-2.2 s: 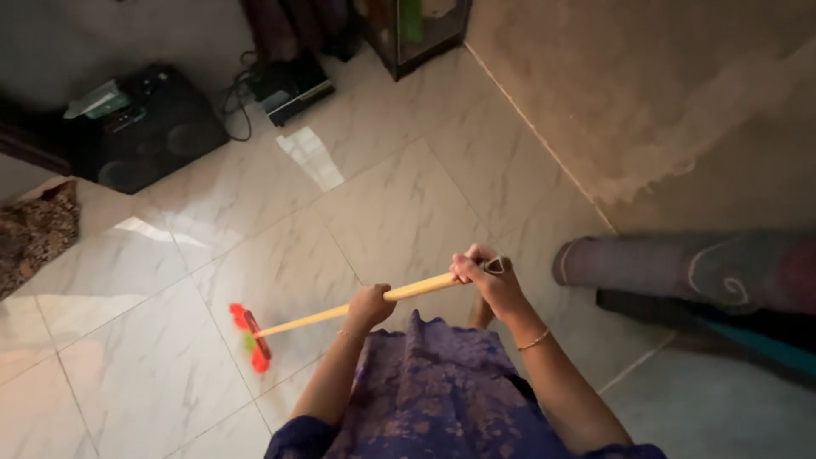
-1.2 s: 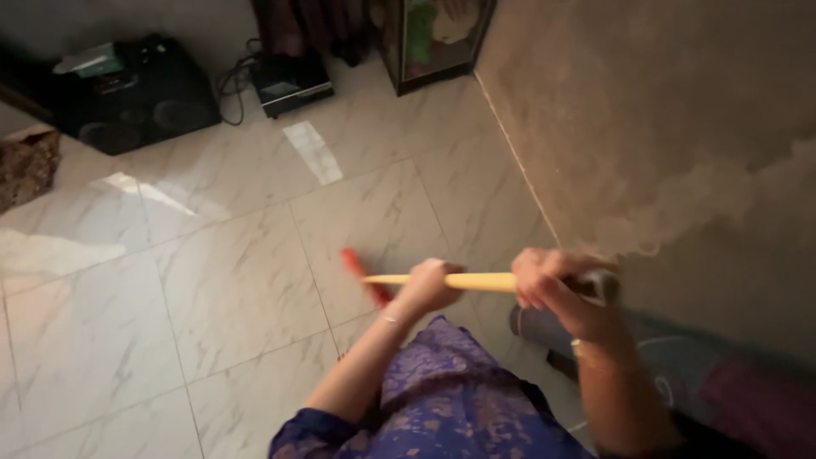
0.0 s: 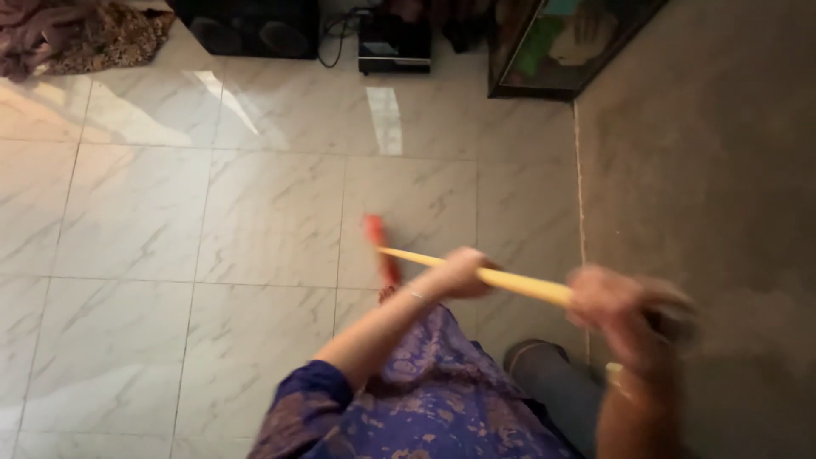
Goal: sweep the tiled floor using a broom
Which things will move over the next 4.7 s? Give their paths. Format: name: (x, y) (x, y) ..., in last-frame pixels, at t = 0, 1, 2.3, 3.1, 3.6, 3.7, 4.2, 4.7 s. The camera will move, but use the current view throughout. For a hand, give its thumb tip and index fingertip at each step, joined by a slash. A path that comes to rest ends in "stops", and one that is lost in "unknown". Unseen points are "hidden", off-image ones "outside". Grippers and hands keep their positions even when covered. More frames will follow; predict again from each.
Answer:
broom with yellow handle and red head: (431, 261) (495, 168) (398, 105) (460, 21) outside (409, 25) (378, 38) outside
left hand: (492, 286)/(498, 279) (524, 211)/(529, 200) (470, 150)/(475, 144) (531, 50)/(530, 35) (494, 52)/(494, 42) (458, 60)/(461, 48) (431, 31)/(424, 33) outside
right hand: (613, 314)/(601, 328) (465, 133)/(486, 141) (414, 40)/(441, 63) outside outside outside outside outside

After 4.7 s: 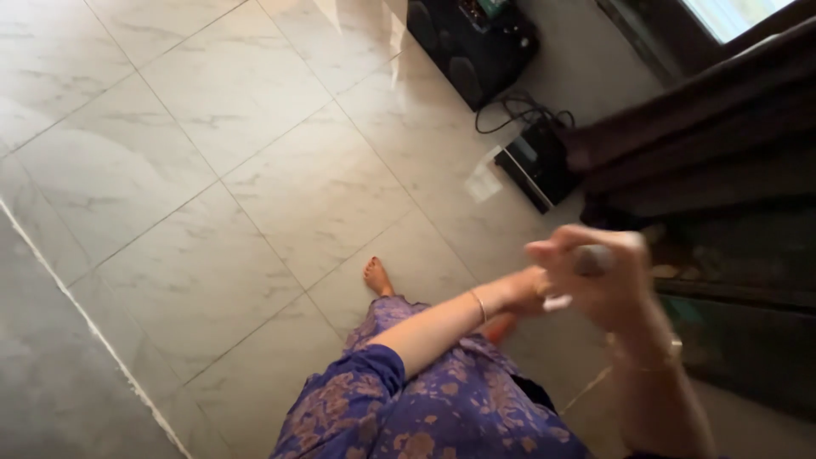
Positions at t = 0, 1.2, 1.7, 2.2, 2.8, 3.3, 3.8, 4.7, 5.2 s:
broom with yellow handle and red head: (551, 291) (434, 185) (291, 106) (274, 183) (191, 132) (111, 58) (166, 165) outside outside
left hand: (574, 301)/(577, 283) (477, 224)/(477, 221) (359, 141)/(361, 143) (326, 188)/(324, 192) (259, 142)/(261, 147) (194, 74)/(195, 87) (222, 178)/(220, 187) (46, 127)/(45, 130) (51, 217)/(47, 219)
right hand: (548, 246)/(557, 253) (392, 100)/(402, 119) (358, 127)/(368, 147) (281, 29)/(308, 78) (84, 70)/(166, 71) outside outside/(117, 60) outside outside

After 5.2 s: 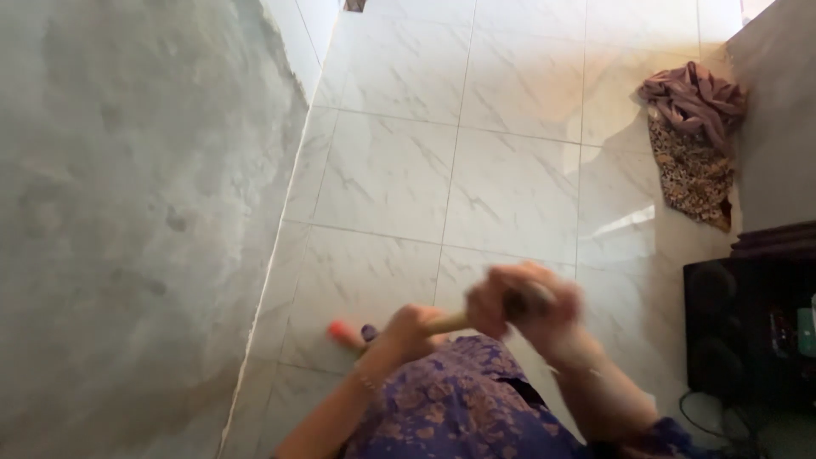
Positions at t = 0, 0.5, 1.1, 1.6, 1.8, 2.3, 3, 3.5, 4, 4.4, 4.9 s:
broom with yellow handle and red head: (431, 328) (441, 207) (414, 201) (459, 145) (455, 111) (372, 106) (372, 35) (335, 56) outside outside outside
left hand: (442, 331)/(438, 329) (458, 230)/(446, 235) (426, 222)/(418, 228) (473, 170)/(470, 173) (473, 149)/(464, 154) (400, 144)/(391, 150) (396, 92)/(387, 93) (360, 110)/(356, 111) (429, 54)/(422, 54) (437, 19)/(425, 26) (418, 42)/(408, 45)
right hand: (568, 292)/(493, 320) (405, 303)/(419, 289) (553, 72)/(486, 130) (529, 92)/(506, 130) (411, 152)/(447, 148) outside/(435, 49) (267, 45)/(301, 56) outside outside outside outside

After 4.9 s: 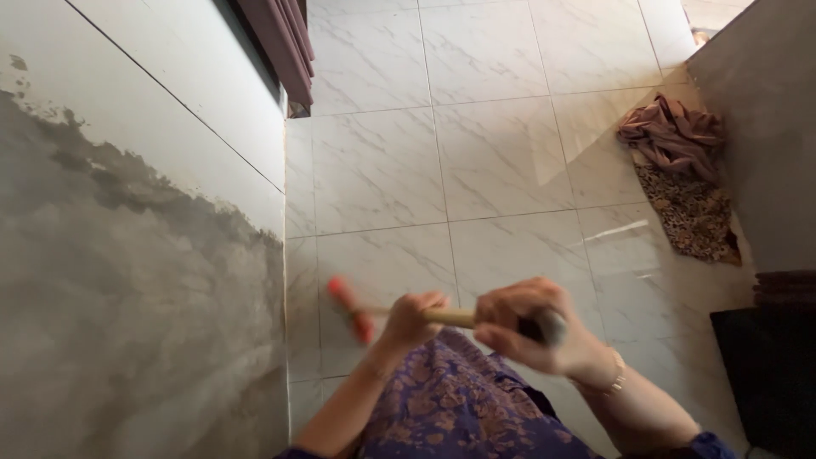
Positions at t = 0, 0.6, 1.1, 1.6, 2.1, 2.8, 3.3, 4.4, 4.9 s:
broom with yellow handle and red head: (433, 315) (393, 191) (364, 186) (398, 119) (363, 186) (466, 141) (521, 230) (606, 325) (588, 139)
left hand: (444, 303)/(433, 310) (424, 207)/(417, 211) (385, 213)/(383, 212) (410, 159)/(404, 158) (384, 217)/(382, 217) (469, 182)/(464, 170) (525, 254)/(514, 255) (592, 366)/(593, 365) (570, 202)/(558, 197)
right hand: (473, 332)/(521, 340) (329, 249)/(372, 244) (383, 147)/(411, 177) (290, 168)/(318, 170) (397, 115)/(419, 149) (389, 207)/(404, 203) (573, 180)/(607, 204) (608, 222)/(638, 250) (592, 170)/(619, 190)

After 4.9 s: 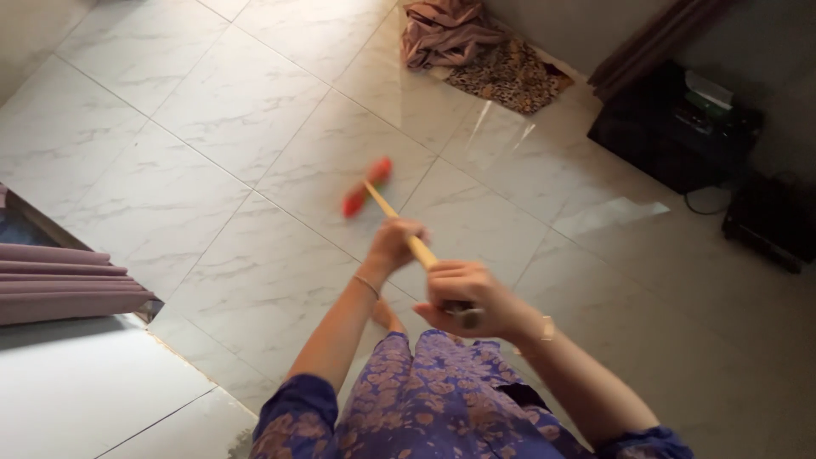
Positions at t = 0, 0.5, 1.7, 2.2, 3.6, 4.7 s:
broom with yellow handle and red head: (391, 217) (370, 200) (238, 226) (231, 265) (167, 129) (45, 201)
left hand: (430, 238)/(418, 244) (446, 227)/(453, 220) (301, 205)/(296, 223) (288, 264)/(284, 270) (245, 147)/(244, 151) (122, 209)/(123, 215)
right hand: (420, 313)/(457, 311) (420, 232)/(446, 238) (193, 238)/(252, 234) (202, 136)/(228, 201) outside/(134, 35) outside

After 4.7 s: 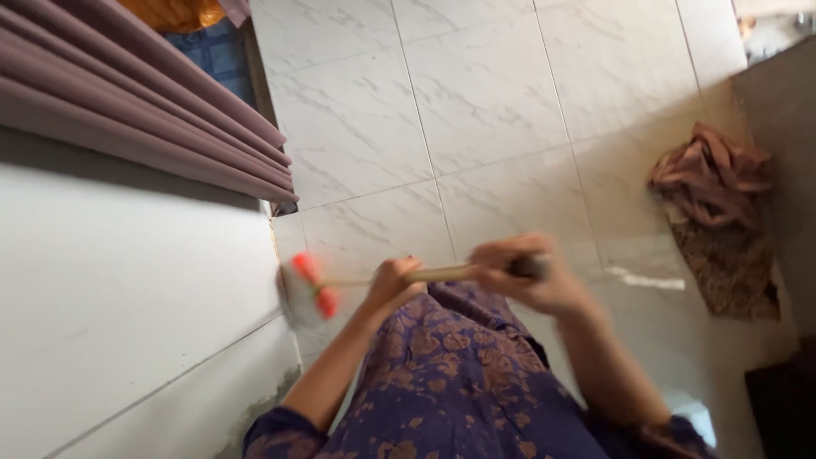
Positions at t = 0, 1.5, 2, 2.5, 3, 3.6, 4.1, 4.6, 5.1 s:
broom with yellow handle and red head: (416, 275) (461, 142) (441, 61) (436, 72) outside outside outside outside outside
left hand: (426, 269)/(422, 274) (486, 177)/(469, 187) (464, 97)/(449, 112) (455, 104)/(447, 118) (489, 51)/(482, 53) (365, 31)/(355, 36) outside/(411, 5) outside outside
right hand: (478, 281)/(507, 290) (413, 232)/(456, 226) (437, 87)/(433, 69) outside (421, 65)/(428, 51) outside outside outside outside

